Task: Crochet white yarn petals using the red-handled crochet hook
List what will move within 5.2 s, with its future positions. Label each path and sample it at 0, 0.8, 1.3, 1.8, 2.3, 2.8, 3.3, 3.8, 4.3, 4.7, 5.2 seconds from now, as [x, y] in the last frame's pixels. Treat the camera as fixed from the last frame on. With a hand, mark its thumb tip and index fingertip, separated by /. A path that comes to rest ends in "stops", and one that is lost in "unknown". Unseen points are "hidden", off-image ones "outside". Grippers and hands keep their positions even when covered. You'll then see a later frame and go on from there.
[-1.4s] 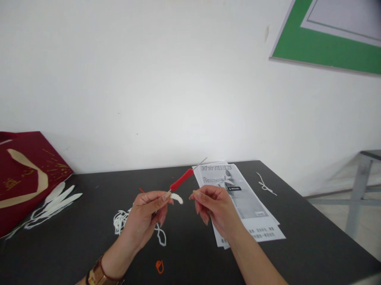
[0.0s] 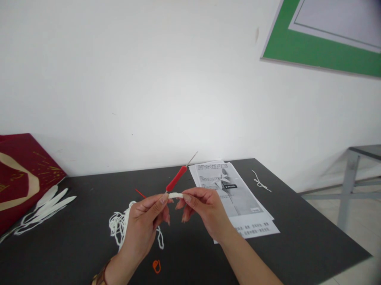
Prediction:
left hand: [166, 195]/[172, 198] [165, 196]/[170, 198] [166, 199]/[171, 201] [165, 199]/[170, 202] [165, 199]/[171, 200] [166, 200]/[172, 199] [166, 199]/[171, 201] [167, 200]/[172, 204] [169, 203]/[175, 202] [169, 202]/[176, 206] [169, 199]/[175, 207]
right hand: [184, 194]/[179, 198] [185, 196]/[179, 197] [182, 197]/[180, 198] [183, 198]/[181, 199] [185, 197]/[179, 198] [189, 191]/[178, 197] [181, 198]/[180, 202] [183, 195]/[181, 203] [180, 196]/[176, 203] [178, 201]/[177, 204] [180, 201]/[184, 205]

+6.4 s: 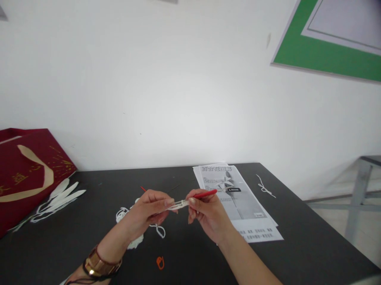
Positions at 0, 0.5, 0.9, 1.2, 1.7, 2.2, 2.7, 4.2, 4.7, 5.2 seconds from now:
red-handled crochet hook: [203, 195] [208, 196] [207, 196] [213, 189] [211, 186] [216, 187] [220, 185] [226, 187] [230, 184] [230, 183]
white crocheted petal with working yarn: [182, 204] [187, 203] [186, 204] [189, 198] [189, 194] [195, 192] [201, 188] [207, 196] [213, 190] [214, 188]
left hand: [173, 199]/[177, 213] [158, 218]/[156, 227] [171, 178]/[183, 186] [175, 170]/[190, 176] [143, 163]/[147, 159] [181, 175]/[173, 205] [182, 182]/[181, 192] [150, 162]/[159, 148] [159, 164]/[177, 159] [163, 176]/[165, 172]
right hand: [188, 200]/[187, 198] [190, 200]/[191, 201] [190, 203]/[190, 201] [193, 196]/[193, 196] [193, 192]/[194, 191] [199, 191]/[199, 191] [207, 186]/[207, 186] [214, 195]/[213, 193] [219, 187]/[218, 187] [220, 186]/[218, 185]

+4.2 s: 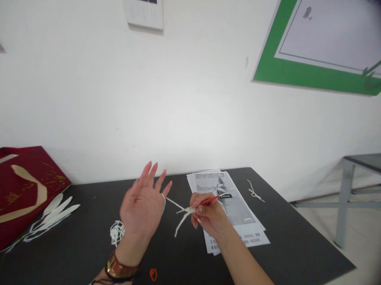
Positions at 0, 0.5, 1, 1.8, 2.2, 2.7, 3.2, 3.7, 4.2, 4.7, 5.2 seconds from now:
red-handled crochet hook: [208, 201] [212, 197] [212, 197] [213, 194] [212, 195] [207, 199] [198, 196] [191, 198] [189, 199] [191, 197] [192, 196]
white crocheted petal with working yarn: [190, 211] [197, 203] [198, 201] [198, 200] [194, 198] [190, 201] [183, 210] [176, 210] stops
left hand: [140, 180]/[149, 165] [149, 180]/[167, 173] [154, 190]/[156, 187] [176, 192]/[178, 221] [186, 197]/[188, 179] [187, 194]/[182, 173] [181, 199]/[174, 175] [173, 199]/[166, 179] [172, 199]/[167, 181] [173, 199]/[162, 179] [172, 201]/[157, 181]
right hand: [197, 210]/[197, 207] [202, 201]/[202, 200] [203, 200]/[202, 199] [204, 199]/[202, 198] [199, 198]/[197, 198] [192, 196]/[189, 197] [193, 191]/[190, 192] [186, 196]/[186, 195] [184, 196]/[184, 197] [190, 191]/[185, 193] [189, 193]/[188, 193]

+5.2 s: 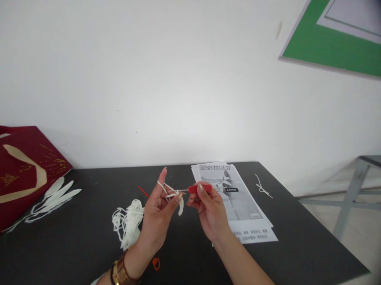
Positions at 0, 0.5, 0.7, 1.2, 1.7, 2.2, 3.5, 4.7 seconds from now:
red-handled crochet hook: [201, 189] [202, 188] [202, 189] [185, 205] [195, 193] [210, 191] [203, 192] [209, 199]
white crocheted petal with working yarn: [181, 205] [181, 205] [181, 205] [179, 209] [181, 211] [186, 225] [194, 210] [196, 205]
left hand: [179, 193]/[162, 170] [180, 194]/[166, 171] [180, 193]/[165, 170] [179, 193]/[164, 171] [177, 197]/[159, 170] [185, 206]/[171, 175] [195, 197]/[190, 174] [193, 200]/[193, 170]
right hand: [199, 185]/[197, 186] [201, 184]/[199, 185] [201, 185]/[199, 186] [186, 213]/[177, 205] [199, 189]/[193, 189] [214, 185]/[207, 191] [200, 188]/[198, 190] [199, 199]/[196, 199]

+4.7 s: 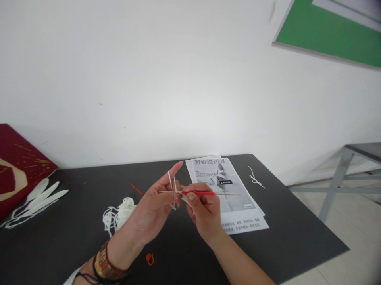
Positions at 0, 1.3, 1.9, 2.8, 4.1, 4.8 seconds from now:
red-handled crochet hook: [198, 192] [198, 193] [209, 194] [213, 199] [181, 233] [182, 219]
white crocheted petal with working yarn: [185, 199] [169, 213] [167, 215] [166, 212] [163, 199] [161, 198]
left hand: [182, 194]/[182, 164] [166, 207]/[172, 166] [162, 210]/[173, 168] [161, 209]/[172, 167] [162, 193]/[167, 161] [159, 195]/[158, 158]
right hand: [188, 193]/[185, 193] [201, 187]/[197, 194] [211, 191]/[209, 195] [214, 200]/[211, 201] [177, 238]/[177, 245] [182, 229]/[176, 224]

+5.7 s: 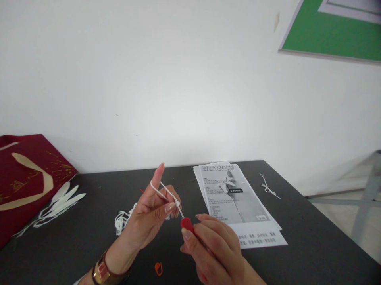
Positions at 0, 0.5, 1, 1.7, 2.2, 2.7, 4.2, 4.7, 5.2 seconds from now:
red-handled crochet hook: [192, 234] [211, 233] [192, 236] [212, 239] [219, 213] [217, 205] [206, 196] stops
white crocheted petal with working yarn: [175, 206] [174, 206] [173, 206] [172, 208] [171, 213] [170, 217] [176, 209] [174, 211] [179, 209]
left hand: [171, 201]/[161, 164] [170, 203]/[163, 165] [169, 203]/[154, 162] [169, 206]/[156, 162] [165, 209]/[157, 163] [164, 209]/[166, 165] [181, 199]/[168, 169] [179, 197]/[174, 168] [181, 196]/[159, 166]
right hand: [192, 239]/[186, 235] [204, 233]/[195, 227] [191, 238]/[183, 242] [206, 239]/[196, 232] [218, 214]/[212, 213] [220, 201]/[213, 205] [205, 189]/[200, 192] stops

